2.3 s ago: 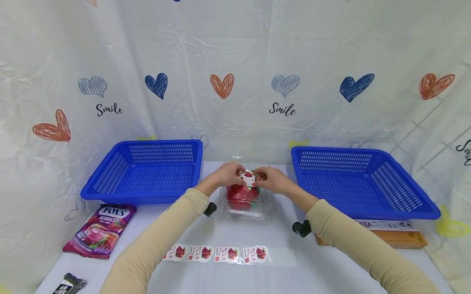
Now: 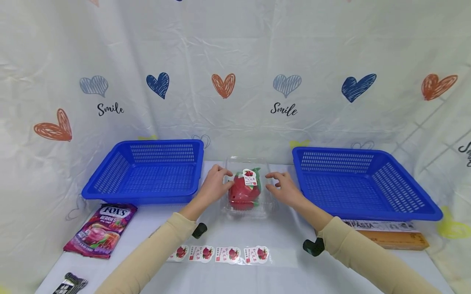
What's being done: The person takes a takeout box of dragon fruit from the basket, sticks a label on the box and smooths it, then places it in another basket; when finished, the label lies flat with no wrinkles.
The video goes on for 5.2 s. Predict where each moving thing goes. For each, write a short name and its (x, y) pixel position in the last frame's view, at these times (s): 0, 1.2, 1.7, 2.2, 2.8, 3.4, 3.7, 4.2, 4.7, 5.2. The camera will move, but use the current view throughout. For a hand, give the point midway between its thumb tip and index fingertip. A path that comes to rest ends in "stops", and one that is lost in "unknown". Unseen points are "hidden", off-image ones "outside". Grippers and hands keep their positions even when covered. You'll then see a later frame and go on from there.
clear plastic takeout box with dragon fruit: (247, 189) (247, 189) (245, 188) (246, 188) (247, 188) (251, 185) (253, 182) (256, 178) (266, 165) (291, 147)
white dragon fruit label sticker: (249, 177) (249, 178) (245, 178) (248, 178) (250, 178) (253, 175) (254, 172) (256, 168) (269, 154) (296, 133)
left hand: (239, 180) (239, 181) (235, 183) (237, 182) (239, 181) (241, 178) (242, 177) (244, 172) (242, 163) (262, 181)
right hand: (273, 182) (270, 180) (268, 181) (270, 181) (271, 181) (275, 178) (277, 175) (280, 170) (294, 156) (324, 138)

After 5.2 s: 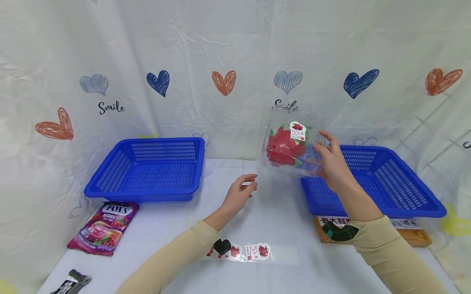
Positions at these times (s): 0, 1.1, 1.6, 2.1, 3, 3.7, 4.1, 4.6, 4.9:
clear plastic takeout box with dragon fruit: (292, 145) (311, 138) (338, 150) (355, 165) (351, 177) (348, 179) (346, 180) stops
white dragon fruit label sticker: (297, 131) (316, 125) (342, 136) (355, 151) (350, 168) (348, 171) stops
left hand: (264, 179) (318, 185) stops
right hand: (326, 135) (348, 129) (375, 140) (388, 153) (379, 165) (375, 172) (373, 176) stops

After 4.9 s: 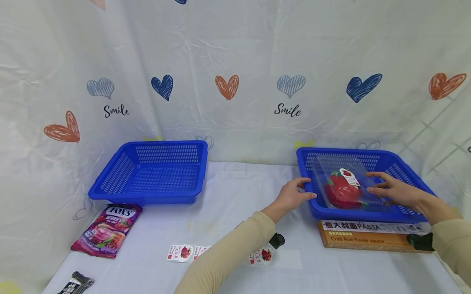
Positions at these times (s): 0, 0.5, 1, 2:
left hand: (321, 188) (321, 188) (321, 188) (288, 177)

